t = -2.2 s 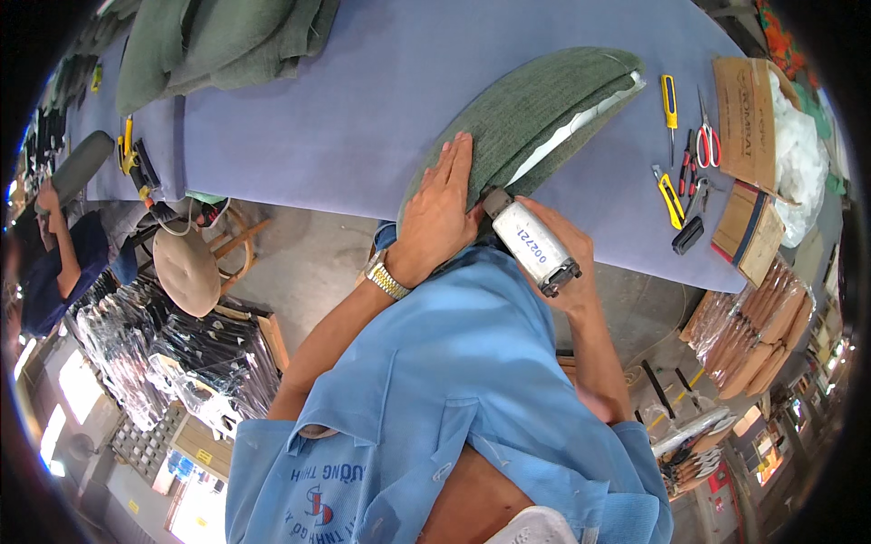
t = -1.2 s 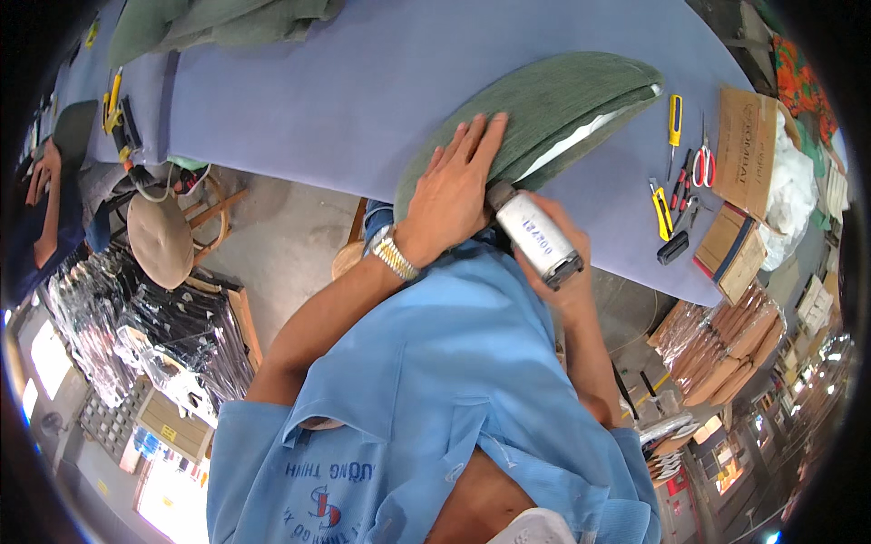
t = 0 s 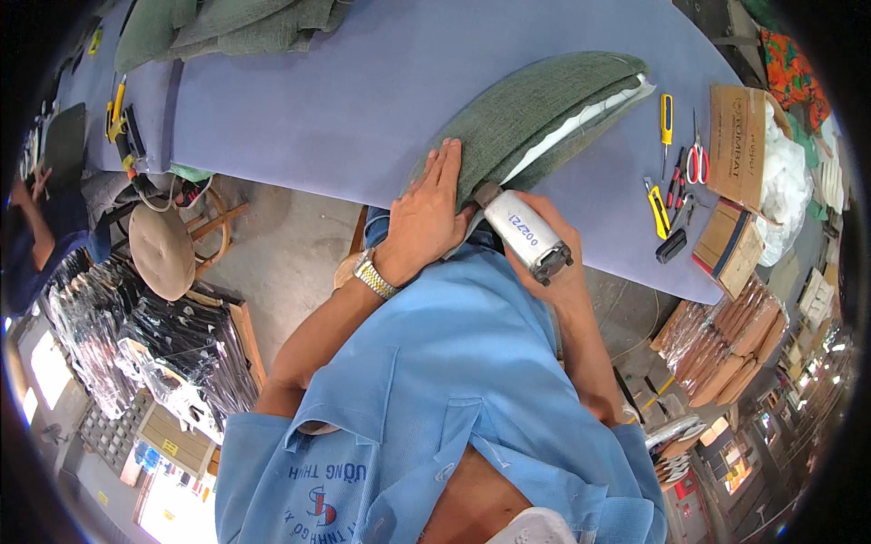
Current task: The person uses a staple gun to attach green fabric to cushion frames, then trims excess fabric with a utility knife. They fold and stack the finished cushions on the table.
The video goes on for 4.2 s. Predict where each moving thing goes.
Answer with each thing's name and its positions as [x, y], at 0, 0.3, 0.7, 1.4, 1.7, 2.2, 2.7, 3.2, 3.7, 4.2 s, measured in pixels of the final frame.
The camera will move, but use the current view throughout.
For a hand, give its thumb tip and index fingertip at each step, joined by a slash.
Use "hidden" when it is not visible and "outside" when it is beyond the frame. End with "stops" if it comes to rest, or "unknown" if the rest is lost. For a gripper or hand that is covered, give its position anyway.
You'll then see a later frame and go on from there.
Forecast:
silver pneumatic staple gun: [523, 233] [518, 255] [506, 246] [499, 254] [497, 254] [482, 265] [480, 261] [480, 278] stops
left hand: [468, 213]/[452, 145] [466, 212]/[451, 143] [459, 209]/[451, 138] [468, 212]/[460, 142] [461, 227]/[453, 142] [447, 210]/[434, 146] [451, 217]/[428, 154] [447, 228]/[431, 161] [445, 235]/[430, 159] [436, 233]/[429, 165]
right hand: [503, 250]/[511, 199] [500, 256]/[512, 205] [493, 251]/[503, 200] [501, 256]/[506, 212] [500, 248]/[504, 202] [485, 254]/[493, 203] [480, 252]/[487, 207] [481, 272]/[486, 222] [475, 264]/[483, 216] [468, 269]/[475, 222]

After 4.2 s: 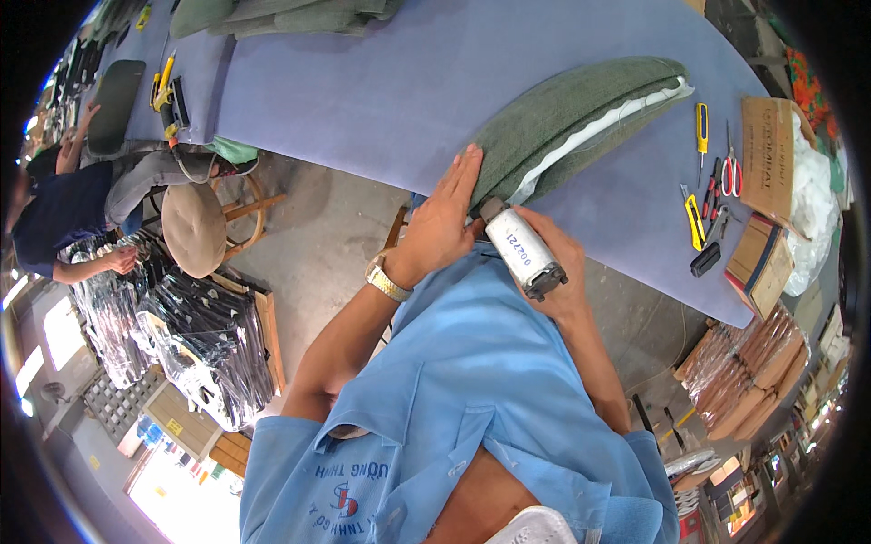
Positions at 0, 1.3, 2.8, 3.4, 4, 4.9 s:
green upholstered cushion: [555, 129] [548, 122] [405, 71] [426, 62] [455, 90] [428, 69]
silver pneumatic staple gun: [521, 248] [564, 214] [610, 169] stops
left hand: [476, 219]/[473, 148] [486, 201]/[471, 135] [318, 130]/[256, 105] [358, 142]/[354, 96] [358, 172]/[355, 121] [355, 191]/[354, 129]
right hand: [506, 254]/[516, 206] [552, 230]/[567, 191] [425, 103]/[384, 52] [536, 69]/[575, 54] [573, 42]/[605, 44] outside

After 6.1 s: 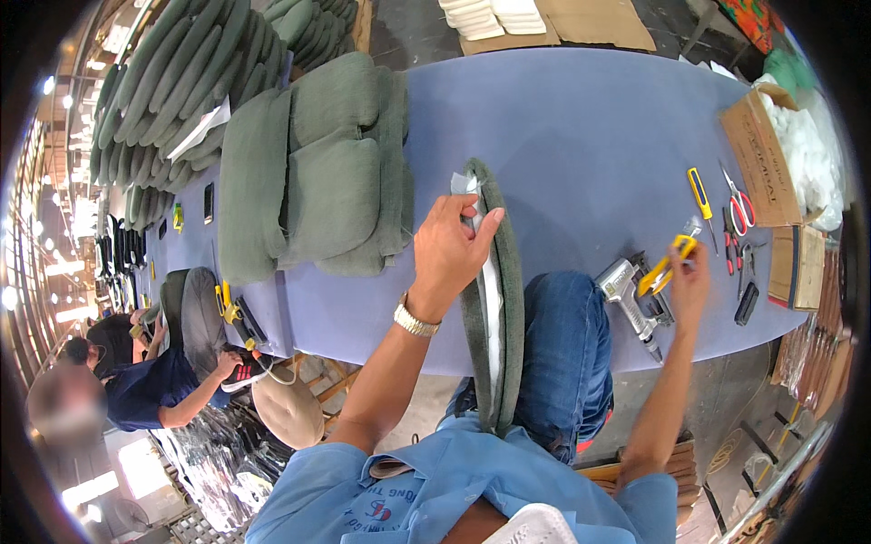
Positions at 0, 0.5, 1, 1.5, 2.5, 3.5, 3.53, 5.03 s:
green upholstered cushion: [491, 292] [498, 295] [521, 297] [526, 296] [510, 297] [503, 308] [503, 310] [497, 288]
yellow utility knife: [667, 264] [540, 256] [528, 240] [538, 238] [545, 345] [541, 369] [541, 374] [521, 458]
narrow strip of fabric: hidden hidden hidden hidden hidden [521, 260] [520, 260] [508, 383]
left hand: [495, 217]/[470, 204] [478, 186]/[472, 205] [483, 186]/[484, 204] [485, 181]/[485, 199] [471, 187]/[467, 211] [516, 242]/[511, 253] [515, 240]/[511, 251] [523, 372]/[492, 369]
right hand: [672, 251]/[678, 246] [531, 228]/[534, 234] [511, 213]/[528, 212] [510, 213]/[530, 207] [521, 322]/[542, 310] [521, 344]/[538, 335] [521, 351]/[538, 341] [504, 444]/[522, 437]

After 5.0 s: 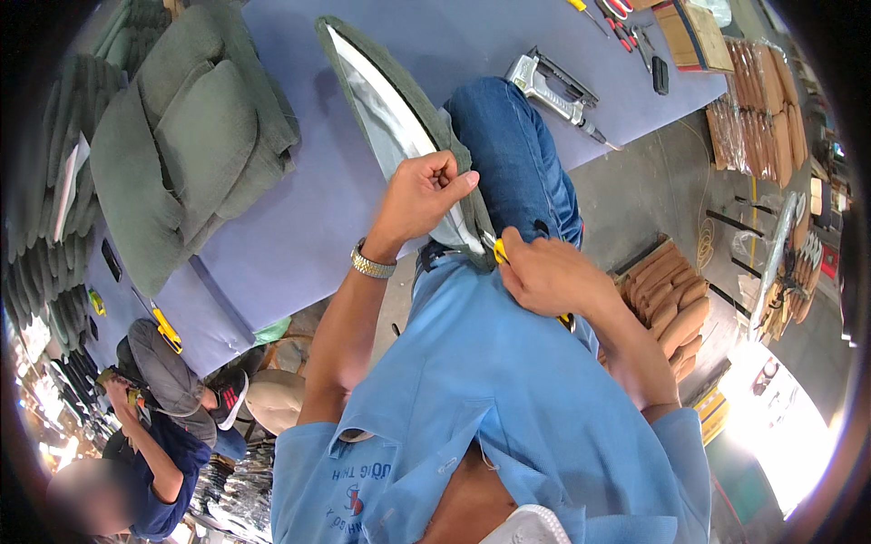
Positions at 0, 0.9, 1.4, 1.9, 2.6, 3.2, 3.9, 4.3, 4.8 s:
green upholstered cushion: [406, 136] [390, 138] [390, 138] [390, 138] [390, 138] [378, 157] [381, 114] [319, 70] [293, 121]
yellow utility knife: [532, 282] [548, 64] [566, 56] stops
narrow strip of fabric: [470, 197] [395, 168] [346, 173] [326, 229] [410, 270] hidden hidden hidden hidden
left hand: [478, 176]/[444, 192] [387, 211]/[382, 200] [356, 209]/[341, 196] [333, 233]/[340, 211] [416, 274]/[411, 272] [376, 291]/[378, 286] [362, 136]/[350, 131] [353, 160]/[323, 150] [307, 257]/[286, 239]
right hand: [506, 268]/[519, 253] [533, 75]/[524, 47] [381, 167]/[379, 160] [353, 245]/[339, 239] [431, 121]/[425, 114] [427, 170]/[425, 140] [735, 523]/[729, 488] unknown

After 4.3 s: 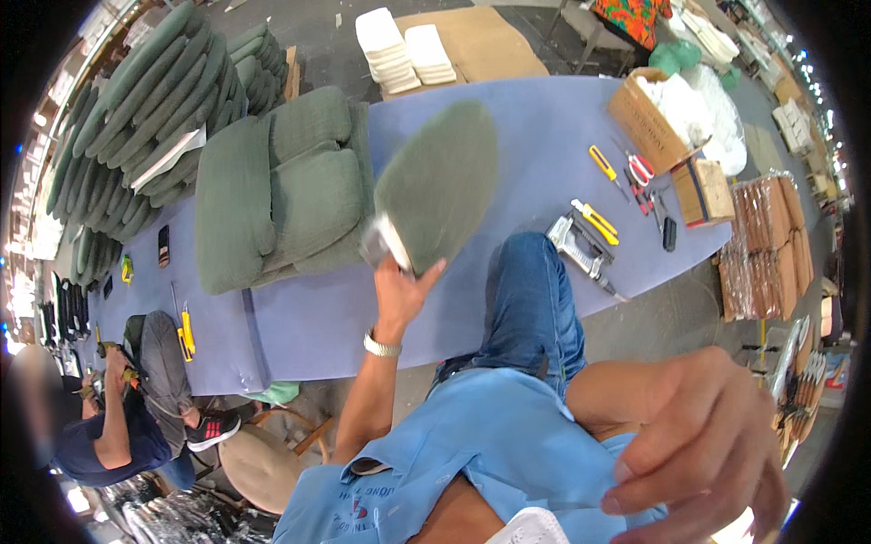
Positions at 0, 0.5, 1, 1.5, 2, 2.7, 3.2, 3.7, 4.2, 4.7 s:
green upholstered cushion: [435, 188] [420, 215] [370, 246] [335, 315] [364, 338] [462, 237] [401, 310] [405, 299] [430, 273] [416, 243]
left hand: [440, 263]/[419, 248] [389, 312]/[376, 294] [353, 289]/[306, 246] [304, 379]/[271, 353] [316, 415]/[292, 389] [414, 340]/[393, 310] [373, 397]/[346, 364] [441, 311]/[411, 270] [447, 280]/[418, 232] [422, 233]/[371, 190]
right hand: outside/[695, 538] [396, 120]/[407, 131] [384, 143]/[381, 173] [406, 223]/[399, 242] [453, 225]/[436, 244] [526, 64]/[509, 100] [446, 196]/[439, 221] [447, 202]/[437, 221] [458, 135]/[452, 169] [382, 223]/[393, 165]

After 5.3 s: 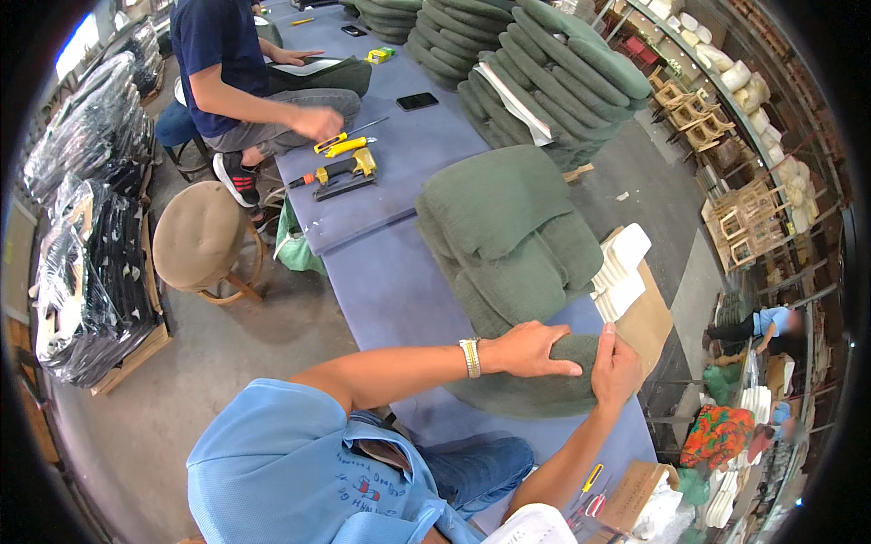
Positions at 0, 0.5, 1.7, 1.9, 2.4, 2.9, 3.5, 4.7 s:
green upholstered cushion: [533, 381] [562, 410] [529, 408] [522, 420] [532, 447] [545, 445] [493, 407] [492, 402]
left hand: [574, 376]/[562, 344] [526, 424]/[532, 389] [564, 424]/[578, 384] [528, 391]/[532, 378] [560, 417]/[554, 410] [588, 512]/[584, 499] [446, 390]/[434, 387] [447, 391]/[431, 387]
right hand: [605, 327]/[601, 348] [653, 393]/[634, 394] [592, 416]/[596, 400] [607, 429]/[602, 412] [476, 431]/[462, 423] [518, 440]/[503, 425] [505, 439]/[494, 425] [492, 435]/[476, 440]

